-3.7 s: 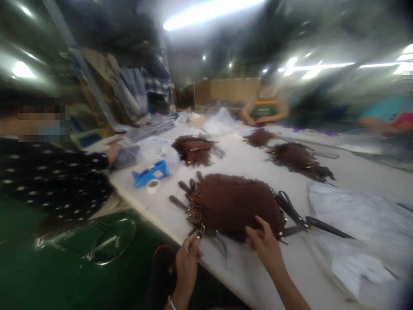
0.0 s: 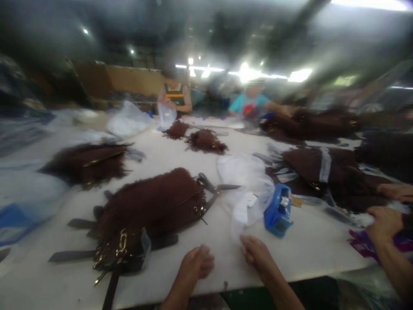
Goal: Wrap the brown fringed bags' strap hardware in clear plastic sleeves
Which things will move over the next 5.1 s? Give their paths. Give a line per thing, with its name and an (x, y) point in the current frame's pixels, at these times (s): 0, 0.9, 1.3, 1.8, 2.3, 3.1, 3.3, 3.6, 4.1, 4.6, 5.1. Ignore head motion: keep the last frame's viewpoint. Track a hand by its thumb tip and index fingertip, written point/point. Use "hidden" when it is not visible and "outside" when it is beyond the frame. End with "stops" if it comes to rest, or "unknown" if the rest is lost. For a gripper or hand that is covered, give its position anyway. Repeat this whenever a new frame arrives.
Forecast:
brown fringed bag with strap: (150, 205) (150, 205) (150, 205) (145, 209) (142, 209) (136, 209) (137, 210) (128, 215) (148, 204) (136, 207) (138, 206)
clear plastic sleeve: (239, 232) (156, 300) outside outside outside outside outside outside outside outside outside
left hand: (205, 242)/(209, 253) (163, 309)/outside outside outside outside outside unknown
right hand: (242, 234)/(245, 248) (159, 276)/(165, 279) outside (95, 302)/(113, 303) outside/(103, 309) outside outside outside (114, 290)/(127, 287) (79, 306)/outside (79, 302)/(90, 305)

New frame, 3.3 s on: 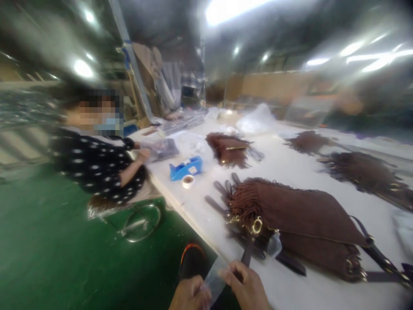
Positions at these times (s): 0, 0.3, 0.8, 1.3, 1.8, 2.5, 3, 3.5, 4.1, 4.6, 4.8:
brown fringed bag with strap: (297, 214) (291, 214) (288, 210) (291, 209) (292, 209) (293, 210) (292, 210) (293, 210) (292, 210) (296, 209) (295, 207)
clear plastic sleeve: (213, 282) (199, 305) (206, 286) (212, 289) (213, 292) (213, 292) (213, 292) (213, 292) (223, 293) (230, 274) (229, 272)
right hand: (223, 268)/(230, 282) (216, 273)/(222, 288) (244, 257)/(250, 263) (236, 248)/(237, 257) (234, 245)/(234, 252) (234, 245)/(234, 252) (236, 245)/(235, 252) (236, 247)/(237, 256) (235, 249)/(236, 257) (254, 237)/(249, 240) (258, 227)/(254, 237)

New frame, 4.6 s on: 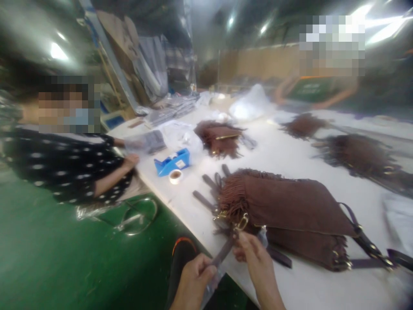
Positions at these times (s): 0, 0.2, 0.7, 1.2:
clear plastic sleeve: (213, 277) (212, 274) (237, 256) (243, 248)
left hand: (217, 266)/(216, 275) (212, 265)/(209, 275) (243, 239)/(242, 247) (244, 238)/(242, 246)
right hand: (239, 237)/(236, 239) (243, 227)/(240, 236) (247, 234)/(248, 251) (258, 243)/(252, 241)

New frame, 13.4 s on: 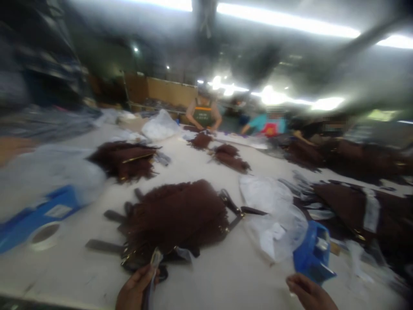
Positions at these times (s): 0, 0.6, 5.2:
brown fringed bag with strap: (176, 214) (184, 215) (206, 198)
clear plastic sleeve: (151, 280) (146, 300) hidden
right hand: (285, 281)/(292, 287) (158, 267)/(151, 277) unknown

